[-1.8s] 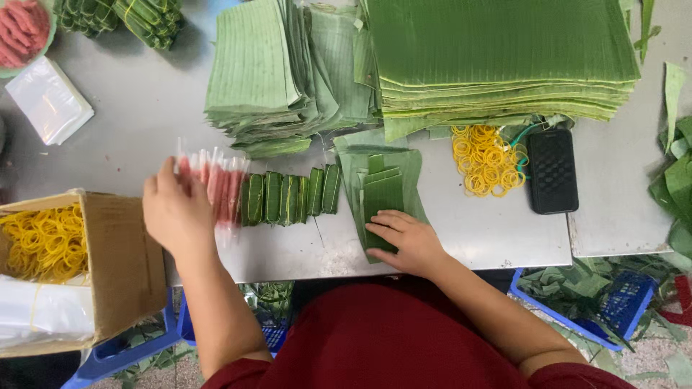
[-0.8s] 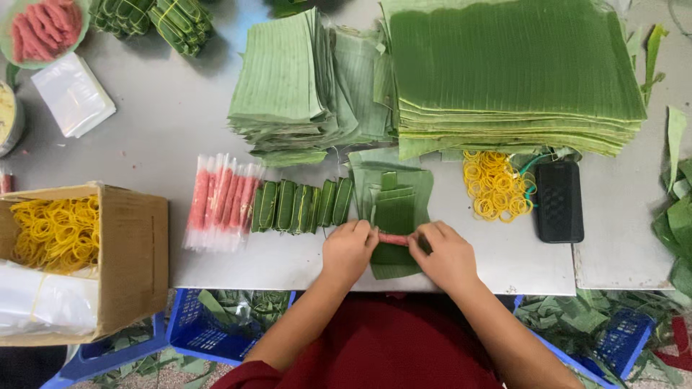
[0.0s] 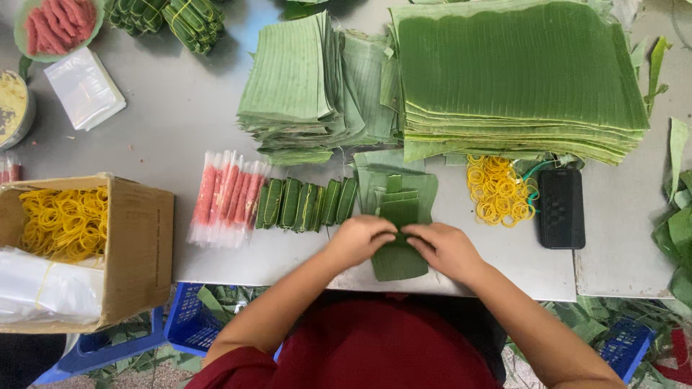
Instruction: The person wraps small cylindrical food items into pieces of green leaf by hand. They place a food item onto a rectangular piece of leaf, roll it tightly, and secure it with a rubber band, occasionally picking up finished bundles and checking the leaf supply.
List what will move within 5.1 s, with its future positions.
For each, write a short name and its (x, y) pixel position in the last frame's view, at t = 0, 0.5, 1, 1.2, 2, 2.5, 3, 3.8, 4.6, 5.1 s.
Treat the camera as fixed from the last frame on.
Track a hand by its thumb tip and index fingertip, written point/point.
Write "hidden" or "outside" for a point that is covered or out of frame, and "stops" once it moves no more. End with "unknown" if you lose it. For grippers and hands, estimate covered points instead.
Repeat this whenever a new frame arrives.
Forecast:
dark green leaf wrapper: (399, 216) (405, 215) (405, 197) (398, 208) (396, 245) (395, 231) (395, 213) (399, 193) (413, 232) (416, 266)
pale green leaf sheet: (424, 194) (424, 194) (424, 194) (393, 235) (397, 213) (398, 205) (397, 194) hidden hidden hidden
left hand: (394, 241)/(395, 232) (397, 232)/(394, 223) (398, 221)/(397, 206) (393, 285)/(394, 267) (393, 262)/(390, 248) (389, 247)/(389, 232) (387, 224)/(386, 210) (397, 202)/(394, 173) (404, 267)/(407, 202) (396, 262)/(423, 241)
right hand: (410, 245)/(406, 230) (410, 239)/(406, 228) (414, 220)/(407, 202) (403, 225)/(403, 208) (402, 266)/(400, 247) (401, 251)/(397, 232) (401, 225)/(400, 204) (407, 207)/(409, 174) (415, 270)/(415, 221) (403, 272)/(401, 259)

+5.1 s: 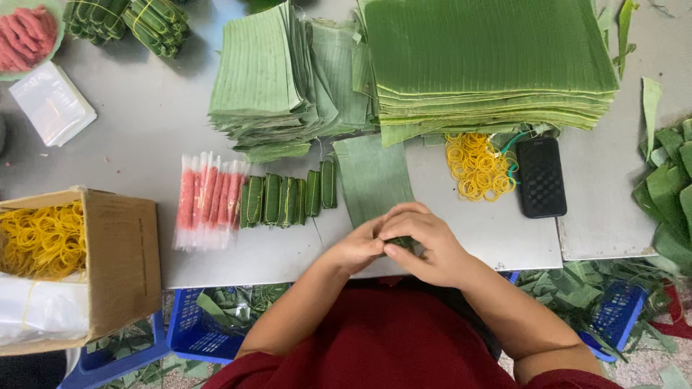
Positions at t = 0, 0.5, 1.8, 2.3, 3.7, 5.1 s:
dark green leaf wrapper: (401, 243) (412, 254) (410, 233) (400, 230) (381, 247) hidden
bunch of leaf-wrapped rolls: (288, 198) (288, 198) (288, 198) (288, 198) (288, 198) (303, 182)
yellow rubber band: hidden hidden hidden (406, 213) (393, 250) hidden
left hand: (381, 242)/(408, 220) (401, 280)/(408, 218) (414, 266)/(402, 202) (395, 260)/(391, 199) (386, 286)/(396, 216) (327, 217)/(264, 160)
right hand: (387, 250)/(385, 237) (411, 220)/(403, 218) (520, 172)/(525, 169) (415, 215)/(412, 220) (399, 221)/(381, 223) (311, 229)/(310, 142)

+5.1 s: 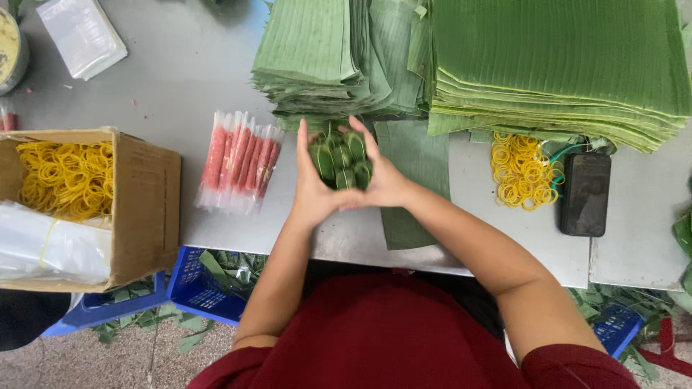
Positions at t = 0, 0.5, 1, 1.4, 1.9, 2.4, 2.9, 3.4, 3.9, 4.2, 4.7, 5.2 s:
bunch of leaf-wrapped rolls: (341, 159) (346, 181) (349, 182) (325, 146) (330, 153) (344, 194) (342, 197) (341, 191) (339, 193) (320, 243) (289, 273) (286, 273)
left hand: (361, 199)/(299, 128) (372, 225)/(296, 154) (369, 225)/(302, 148) (330, 166)/(273, 134) (351, 176)/(285, 135) (360, 248)/(301, 163) (356, 239)/(308, 161) (364, 234)/(303, 165) (355, 233)/(319, 165) (310, 236)/(301, 213) (321, 281)/(253, 276) (319, 282)/(250, 273)
right hand: (340, 209)/(353, 116) (358, 220)/(360, 140) (362, 225)/(359, 138) (335, 193)/(324, 97) (339, 200)/(348, 111) (359, 240)/(356, 145) (362, 236)/(336, 161) (364, 228)/(332, 152) (359, 232)/(340, 160) (346, 263)/(296, 213) (336, 254)/(302, 230) (495, 140)/(498, 140)

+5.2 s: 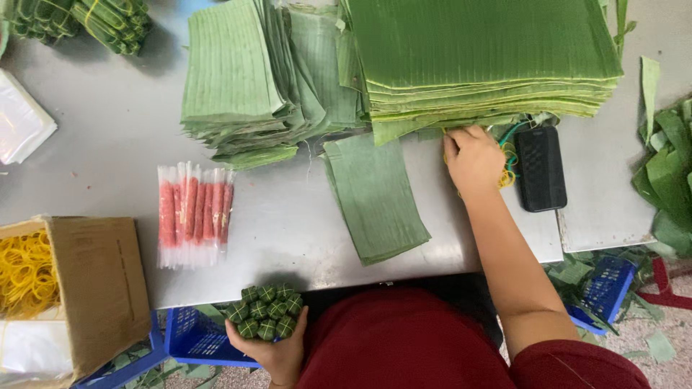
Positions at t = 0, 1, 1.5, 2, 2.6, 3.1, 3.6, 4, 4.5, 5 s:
bunch of leaf-wrapped rolls: (265, 312) (266, 310) (263, 292) (254, 316) (252, 315) (243, 293) (242, 264) (37, 94) (37, 49) (37, 49)
yellow rubber band: hidden (310, 202) (285, 258) (262, 310) (262, 312) hidden hidden hidden hidden hidden
left hand: (304, 311)/(229, 320) (306, 308)/(222, 316) (279, 305)/(237, 291) (298, 302)/(227, 309) (299, 304)/(225, 318) (301, 283)/(218, 283) (285, 259)/(219, 253) (127, 108)/outside (369, 165)/(366, 144) (387, 54)/(377, 47)
right hand: (445, 135)/(449, 134) (320, 209)/(318, 200) (259, 354)/(256, 352) (234, 288)/(231, 286) (252, 264)/(249, 267) (302, 256)/(277, 246) (321, 236)/(307, 223) (382, 207)/(369, 197) (440, 66)/(440, 56) (402, 74)/(425, 65)

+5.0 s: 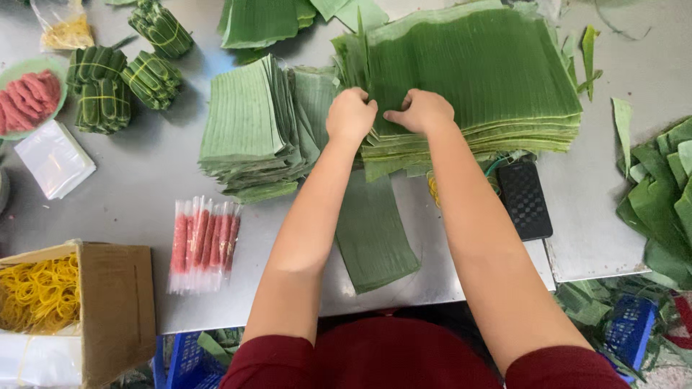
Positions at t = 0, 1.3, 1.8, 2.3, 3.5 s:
long green banana leaf strip: (359, 76) (304, 117) (258, 137) (171, 176) (376, 285)
left hand: (372, 104)/(364, 98) (326, 155)/(326, 139) (297, 180)/(288, 168) (284, 212)/(291, 196) (372, 278)/(372, 271)
right hand: (387, 120)/(408, 112) (429, 150)/(433, 138) (422, 276)/(424, 232) (406, 294)/(396, 233) (369, 204)/(365, 195)

